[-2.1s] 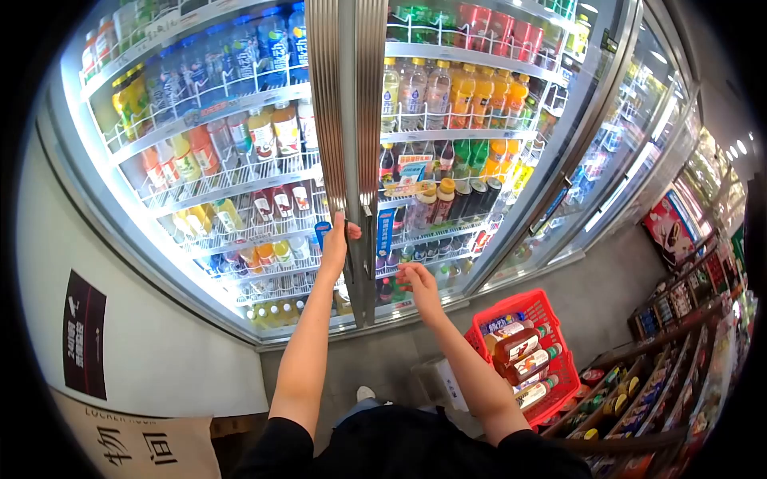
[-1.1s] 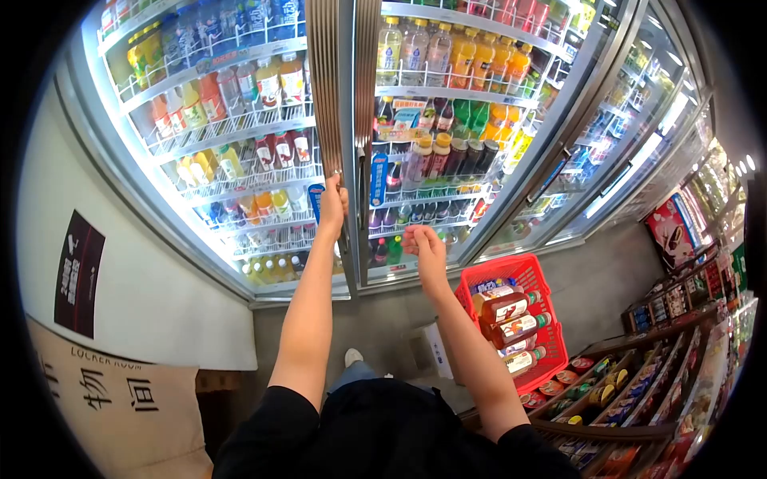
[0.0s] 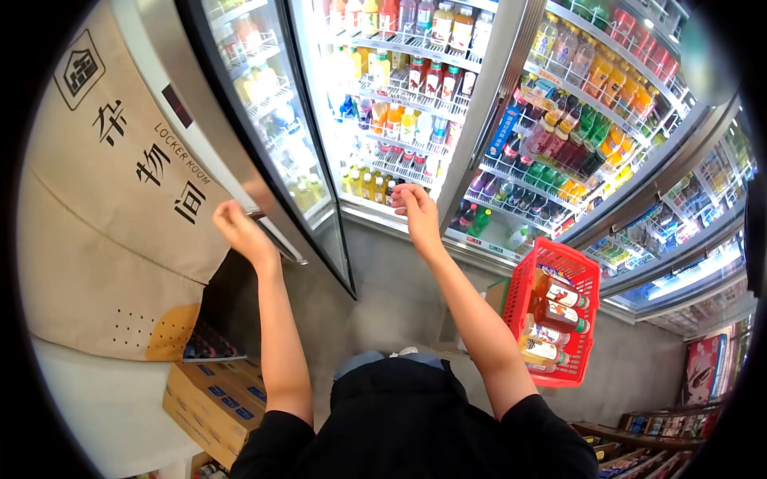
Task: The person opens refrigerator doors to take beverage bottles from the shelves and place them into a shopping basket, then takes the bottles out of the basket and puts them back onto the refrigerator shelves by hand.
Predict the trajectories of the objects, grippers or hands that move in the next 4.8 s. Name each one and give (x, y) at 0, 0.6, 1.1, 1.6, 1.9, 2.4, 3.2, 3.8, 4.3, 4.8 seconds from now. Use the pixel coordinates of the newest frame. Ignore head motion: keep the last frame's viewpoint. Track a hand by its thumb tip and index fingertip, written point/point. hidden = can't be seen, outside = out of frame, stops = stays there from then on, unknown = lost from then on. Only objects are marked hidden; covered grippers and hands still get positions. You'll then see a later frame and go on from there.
glass refrigerator door: (258, 108) (195, 29) stops
left hand: (229, 204)/(233, 201) (294, 152)/(305, 160) (281, 153)/(292, 159) (331, 65)/(340, 72) (347, 33)/(357, 38) (309, 20)/(316, 26) outside outside outside outside
right hand: (404, 190)/(394, 190) (382, 209)/(373, 208) (351, 166)/(344, 167) (367, 97)/(359, 97) (404, 71)/(396, 71) (383, 22)/(375, 22) outside outside outside outside

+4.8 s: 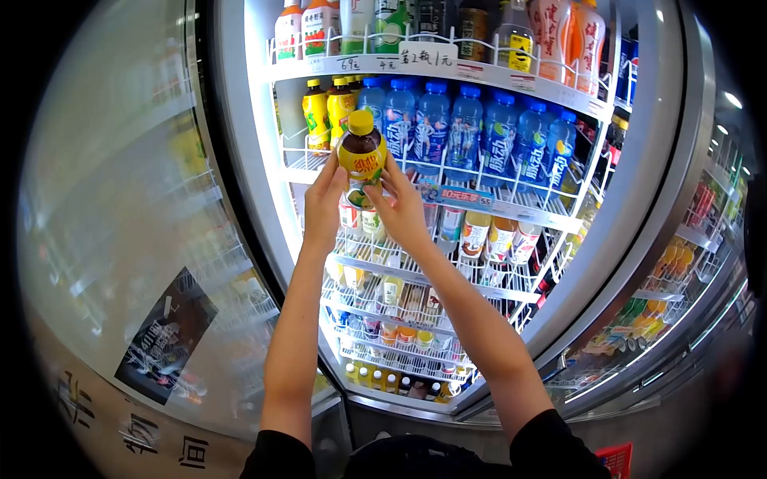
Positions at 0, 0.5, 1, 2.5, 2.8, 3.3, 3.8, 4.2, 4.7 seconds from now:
yellow lemon tea bottle: (362, 158) (438, 249) (483, 285) (555, 476) outside outside outside stops
left hand: (339, 167)/(335, 151) (423, 259)/(413, 231) (477, 294)/(465, 266) outside/(564, 464) outside outside outside outside outside
right hand: (365, 190)/(387, 148) (444, 279)/(461, 237) (489, 308)/(505, 274) outside/(583, 478) outside unknown

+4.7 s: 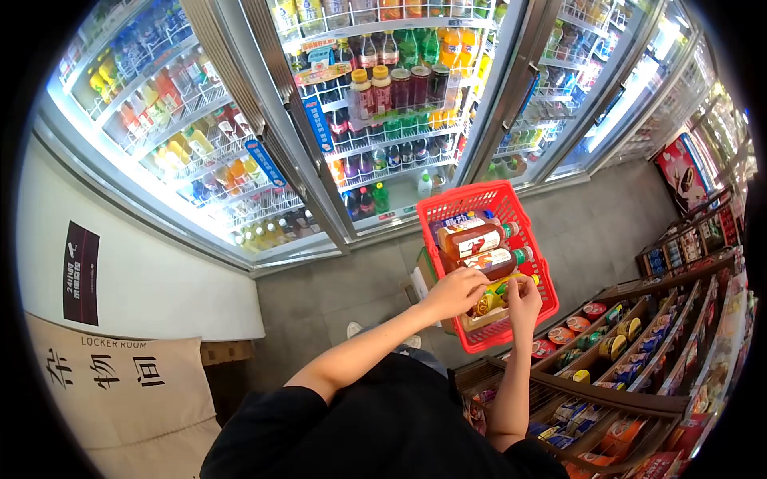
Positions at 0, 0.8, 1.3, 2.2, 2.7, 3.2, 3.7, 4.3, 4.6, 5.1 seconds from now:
glass refrigerator door: (180, 132) (180, 132) (180, 132) (180, 132) (180, 132) (180, 132) (142, 95) (141, 103) (130, 121) (100, 204)
amber tea bottle with green neck band and white label: (476, 241) (483, 238) (484, 238) (483, 221) (409, 212) (333, 172) (304, 150) (299, 154) (294, 156) (283, 215)
left hand: (485, 290)/(487, 282) (477, 236)/(478, 226) (483, 248)/(476, 227) (477, 224)/(480, 219) (401, 214)/(401, 207) (315, 179)/(322, 171) (259, 107)/(268, 115) (261, 109)/(260, 130) (251, 148)/(258, 174) (209, 278)/(195, 278)
right hand: (512, 279)/(512, 281) (511, 264)/(511, 257) (496, 252)/(500, 247) (485, 234)/(487, 231) (414, 219)/(409, 214) (331, 182)/(333, 174) (298, 158)/(304, 149) (288, 164)/(298, 153) (287, 169)/(295, 156) (279, 235)/(286, 212)

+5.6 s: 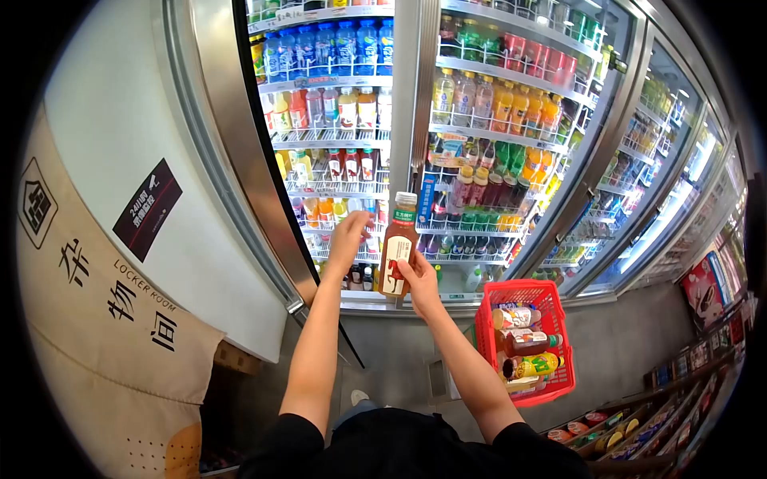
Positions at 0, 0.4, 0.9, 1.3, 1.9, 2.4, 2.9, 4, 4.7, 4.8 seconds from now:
amber tea bottle with green neck band and white label: (398, 247) (356, 230) (316, 222) (312, 213) (276, 221) (265, 196) (290, 187) (333, 184) (332, 167) (334, 168)
left hand: (363, 214)/(373, 218) (324, 244)/(327, 233) (306, 236)/(302, 219) (294, 217)/(297, 201) (258, 220)/(259, 207) (255, 191)/(253, 181) (281, 180)/(280, 173) (320, 182)/(318, 171) (320, 165)/(317, 153) (322, 167)/(319, 156)
right hand: (400, 260)/(403, 245) (355, 245)/(358, 228) (312, 235)/(319, 217) (300, 220)/(312, 205) (266, 224)/(272, 210) (261, 199)/(270, 184) (287, 188)/(294, 175) (328, 185)/(333, 171) (326, 169)/(332, 154) (327, 172)/(334, 157)

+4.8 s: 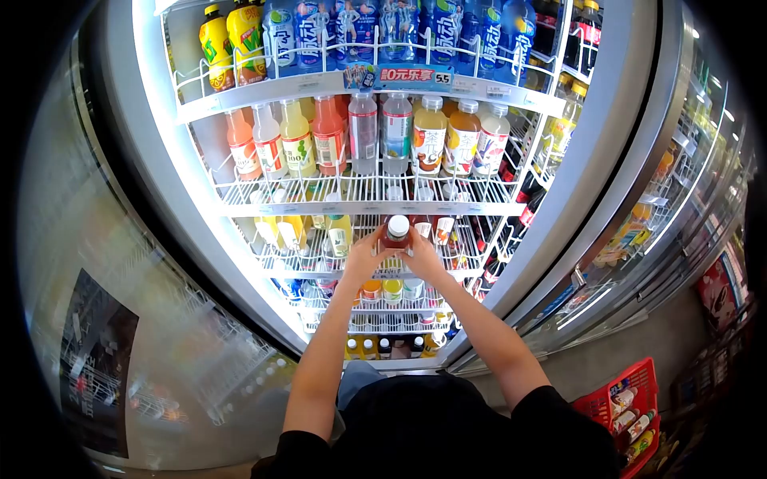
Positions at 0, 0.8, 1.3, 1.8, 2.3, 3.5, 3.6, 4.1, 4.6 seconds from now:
dark tea bottle with green neck band and camel label: (638, 426) (638, 426) (638, 426) (638, 426) (638, 426) (644, 425) (642, 425) (650, 421) (652, 412)
left hand: (394, 250)/(383, 227) (378, 275)/(373, 255) (420, 329)/(414, 312) (475, 384)/(474, 365) (533, 442)/(533, 426) (645, 437)/(643, 420) (645, 438)/(643, 419) (655, 432)/(654, 412) (656, 422)/(656, 409)
right hand: (398, 254)/(407, 227) (409, 278)/(412, 253) (435, 325)/(431, 307) (504, 377)/(497, 364) (585, 434)/(583, 420) (665, 432)/(662, 427) (663, 433)/(662, 427) (663, 430)/(661, 425) (664, 417)/(664, 405)

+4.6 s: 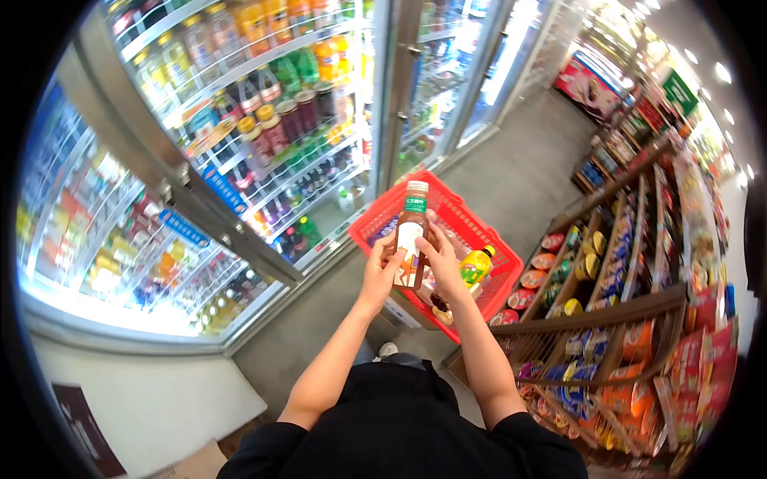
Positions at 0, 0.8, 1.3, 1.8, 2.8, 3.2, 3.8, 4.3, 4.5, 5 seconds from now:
glass refrigerator door: (120, 245) (120, 245) (79, 226) (79, 235) (84, 238) (82, 266) (102, 392) hidden hidden hidden
dark tea bottle with green neck band and camel label: (410, 237) (249, 243) (210, 223) (219, 241) (218, 233) (219, 249) (224, 319) (213, 325) (198, 342) (184, 363)
left hand: (403, 252)/(399, 234) (229, 250)/(220, 238) (169, 192)/(185, 207) (166, 196)/(182, 210) (167, 196)/(187, 205) (174, 242)/(193, 258) (220, 391)/(214, 386) (181, 328)/(197, 312) (180, 352)/(183, 330) (186, 382)/(178, 361)
right hand: (418, 240)/(425, 222) (246, 248)/(247, 229) (203, 231)/(211, 211) (214, 251)/(222, 229) (213, 241)/(218, 218) (214, 258)/(220, 230) (224, 335)/(218, 299) (211, 342)/(207, 308) (196, 360)/(191, 325) (183, 377)/(177, 347)

